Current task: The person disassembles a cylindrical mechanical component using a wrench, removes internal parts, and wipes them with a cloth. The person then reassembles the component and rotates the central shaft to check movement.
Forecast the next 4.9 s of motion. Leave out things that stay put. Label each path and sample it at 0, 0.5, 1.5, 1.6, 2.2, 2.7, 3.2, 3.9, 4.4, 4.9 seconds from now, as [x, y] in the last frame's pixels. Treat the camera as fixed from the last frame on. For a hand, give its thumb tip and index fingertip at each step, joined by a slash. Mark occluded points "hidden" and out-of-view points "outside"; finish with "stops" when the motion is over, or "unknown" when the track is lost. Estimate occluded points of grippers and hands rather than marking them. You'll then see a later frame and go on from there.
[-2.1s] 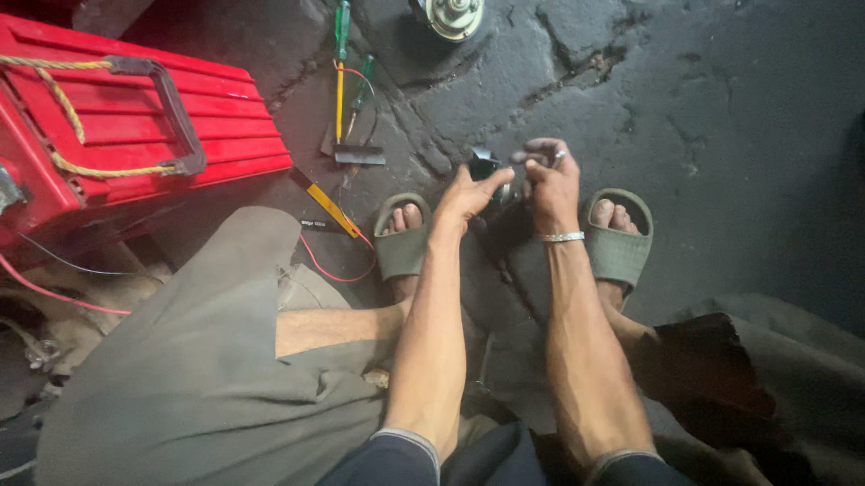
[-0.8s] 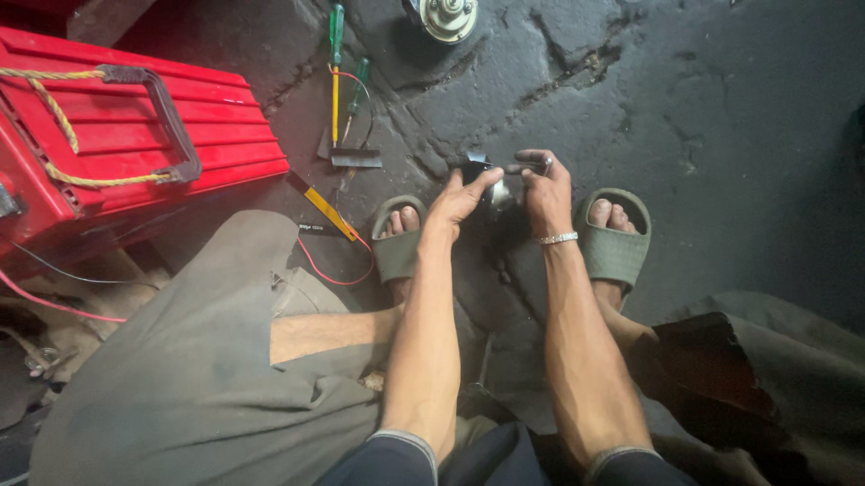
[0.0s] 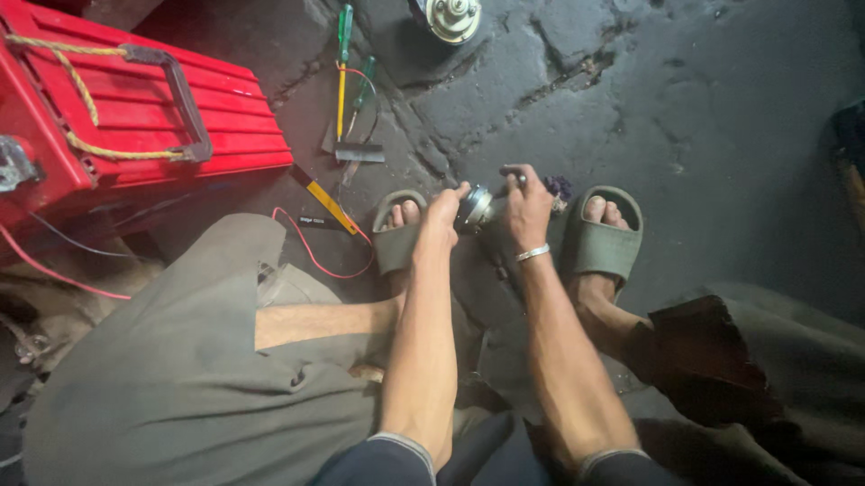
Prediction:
black plastic horn cover: [462, 209] [462, 213] [473, 190] stops
round metal horn housing: [480, 207] [475, 209] [485, 186] stops
small steel wrench: [515, 181] [505, 171] [491, 194] [486, 193] stops
left hand: [466, 182]/[457, 196] [459, 194]/[456, 203] [465, 180]/[480, 179] [466, 178]/[482, 177] stops
right hand: [509, 177]/[503, 170] [505, 166]/[493, 161] [494, 193]/[490, 159] [496, 191]/[493, 154] [492, 187]/[501, 141] [500, 179]/[514, 135] [497, 181]/[511, 136] [497, 181]/[511, 136] [496, 183]/[513, 134] [503, 183]/[519, 133]

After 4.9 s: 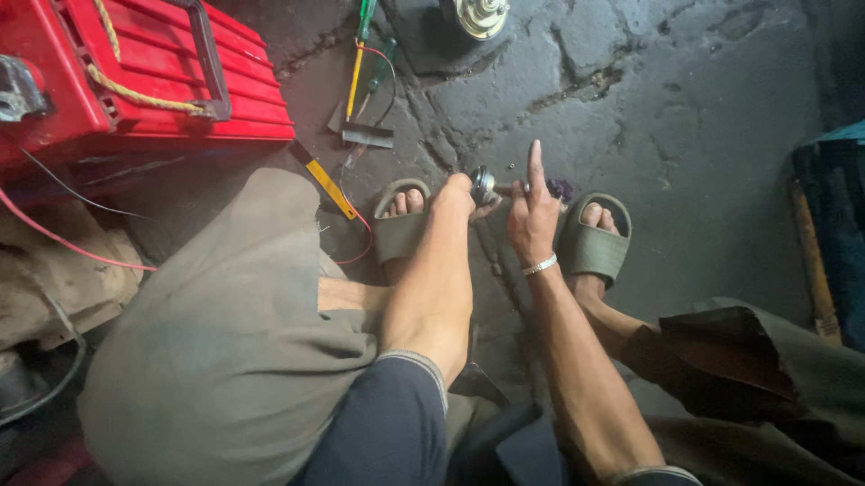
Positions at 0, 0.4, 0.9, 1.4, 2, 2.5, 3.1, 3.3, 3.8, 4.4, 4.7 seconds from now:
black plastic horn cover: [474, 188] [475, 187] [476, 186] [475, 192] [456, 215] [461, 209] [480, 181] [487, 172] [478, 148] [494, 126] [497, 126]
round metal horn housing: [485, 186] [485, 186] [487, 186] [487, 191] [469, 211] [483, 198] [517, 176] [540, 161] [588, 162] [599, 165] [598, 167]
thin metal diaphragm disc: hidden hidden hidden hidden hidden hidden hidden hidden [573, 162] [597, 157] [596, 160]
small steel wrench: [511, 188] [510, 187] [512, 190] [542, 185] [614, 161] stops
left hand: [471, 176]/[483, 173] [471, 175]/[484, 171] [472, 176]/[487, 174] [470, 182]/[483, 180] [469, 194]/[482, 193] [495, 225]/[499, 198] [505, 193]/[511, 170] [503, 171]/[510, 161] [474, 127]/[485, 138] [470, 102]/[452, 108] [477, 102]/[455, 106]
right hand: [514, 186]/[540, 140] [515, 186]/[541, 142] [513, 192]/[541, 148] [540, 182]/[550, 164] [484, 220]/[507, 157] [481, 232]/[479, 167] [508, 205]/[529, 132] [527, 193]/[560, 125] [570, 180]/[606, 135] [635, 166]/[615, 141] [634, 166]/[615, 138]

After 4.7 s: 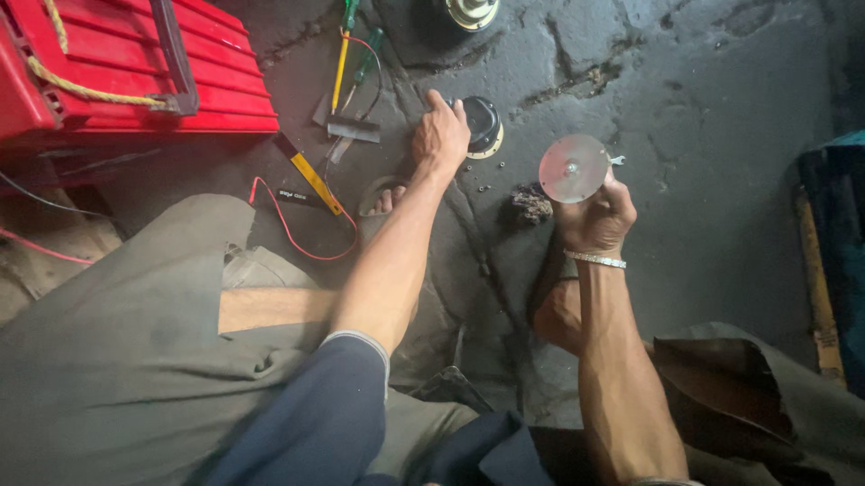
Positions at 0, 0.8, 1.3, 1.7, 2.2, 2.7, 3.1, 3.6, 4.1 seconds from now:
black plastic horn cover: [480, 127] [461, 131] stops
round metal horn housing: [576, 175] [544, 178] [597, 178] [630, 207] [646, 189] [441, 197] outside outside outside
thin metal diaphragm disc: [573, 169] [528, 181] [443, 188] [461, 197] [477, 207] [469, 200] [469, 200] hidden hidden
left hand: [460, 101]/[438, 104] [534, 228]/[535, 131] [448, 222]/[448, 130] [450, 207]/[457, 150] [465, 205]/[476, 197] [348, 137]/[424, 94] outside outside outside
right hand: [611, 177]/[594, 146] [541, 198]/[569, 140] [599, 189]/[617, 144] [694, 236]/[647, 167] [694, 214]/[654, 159] [495, 138]/[438, 125] [221, 92]/[230, 71] [385, 159]/[388, 149] [381, 167]/[386, 159]

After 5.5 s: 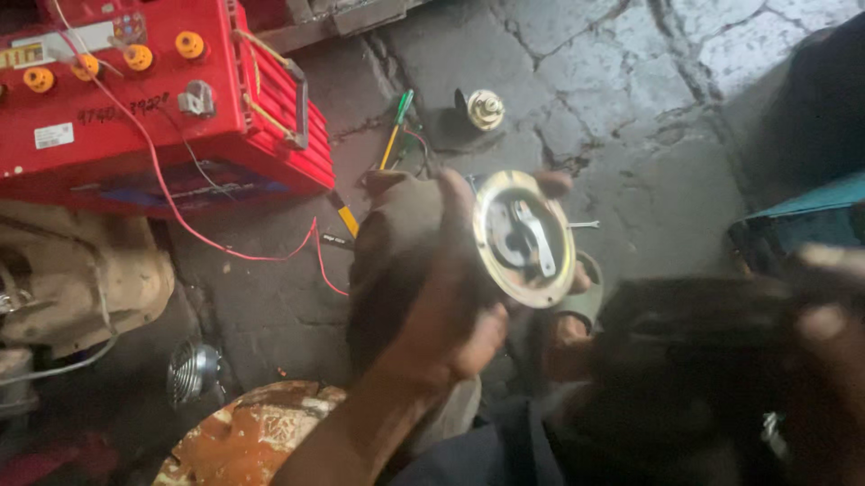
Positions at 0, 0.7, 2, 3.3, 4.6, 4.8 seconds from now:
round metal horn housing: [524, 239] [595, 318] [625, 328] [608, 326] [670, 331] [659, 336]
dark piece of sandpaper: [703, 351] [641, 368] [644, 317] [734, 327] hidden hidden
left hand: [462, 180]/[557, 195] [578, 244]/[618, 264] [613, 266]/[635, 280] [590, 256]/[624, 274] [655, 304]/[675, 309] [646, 296]/[668, 312]
right hand: [780, 316]/[770, 284] [663, 360]/[677, 330] [656, 323]/[671, 296] [731, 349]/[751, 318] [477, 219]/[484, 204] [494, 226]/[501, 212]

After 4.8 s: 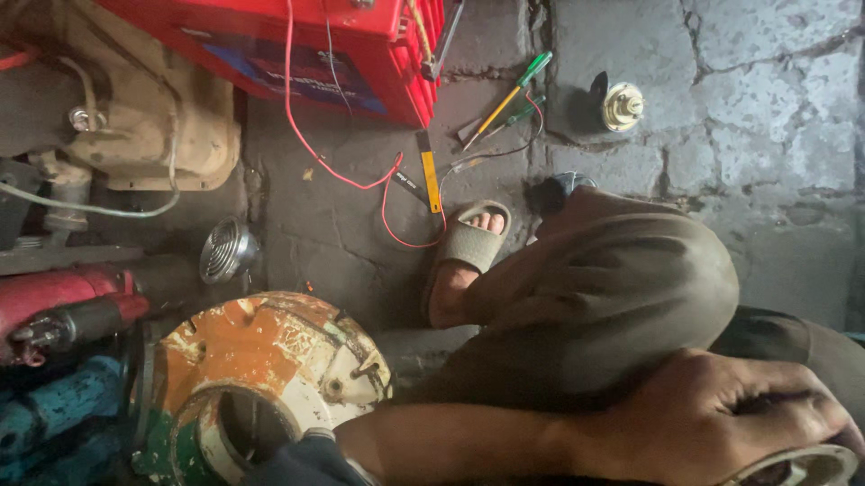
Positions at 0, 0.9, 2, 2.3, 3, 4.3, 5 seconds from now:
round metal horn housing: [797, 470] [791, 446] [791, 461] [795, 464] [778, 447] [778, 440] [796, 460]
dark piece of sandpaper: hidden outside outside outside outside [839, 467] outside
left hand: [807, 423]/[814, 446] [797, 360]/[813, 391] [819, 362]/[822, 417] [849, 402]/[824, 419] [786, 346]/[798, 397] [783, 347]/[790, 379] [815, 383]/[806, 410]
right hand: [603, 250]/[617, 238] outside/[863, 467] [789, 473]/[808, 466] [775, 466]/[798, 459] outside [839, 458]/[859, 465] [797, 438]/[824, 435]

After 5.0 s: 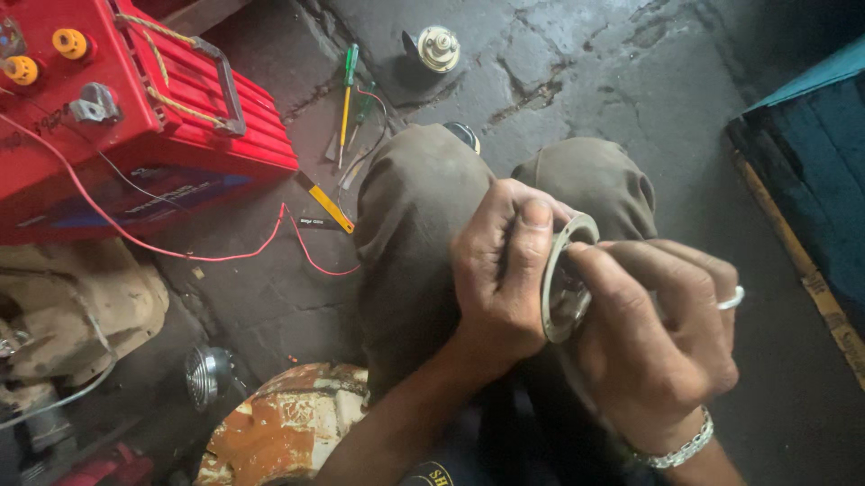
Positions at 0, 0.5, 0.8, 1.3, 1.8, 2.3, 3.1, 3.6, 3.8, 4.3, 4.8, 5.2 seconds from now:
round metal horn housing: [568, 277] [562, 274] [562, 250] [629, 253] [584, 264] [581, 269] [571, 262] [579, 259] [578, 259] [586, 259] [587, 269] [593, 257]
dark piece of sandpaper: [663, 263] [690, 269] [707, 272] [660, 274] [633, 273] [659, 277] [629, 245] [634, 255] [637, 239] [644, 241] [642, 270] [653, 242]
left hand: [534, 205]/[561, 228] [532, 206]/[557, 226] [563, 193]/[558, 212] [673, 286]/[652, 203] [586, 314]/[611, 196] [558, 316]/[611, 219] [579, 305]/[599, 217] [579, 299]/[603, 208] [581, 295]/[604, 207] [581, 312]/[608, 210] [592, 311]/[625, 214] [590, 312]/[615, 211]
right hand: [585, 253]/[584, 240] [572, 266]/[576, 252] [699, 266]/[700, 263] [668, 281]/[683, 262] [616, 276]/[633, 262] [650, 265]/[683, 247] [625, 249]/[653, 244] [624, 239]/[648, 240] [624, 241]/[651, 240] [630, 241]/[654, 239] [635, 244]/[666, 238] [640, 240]/[672, 241]

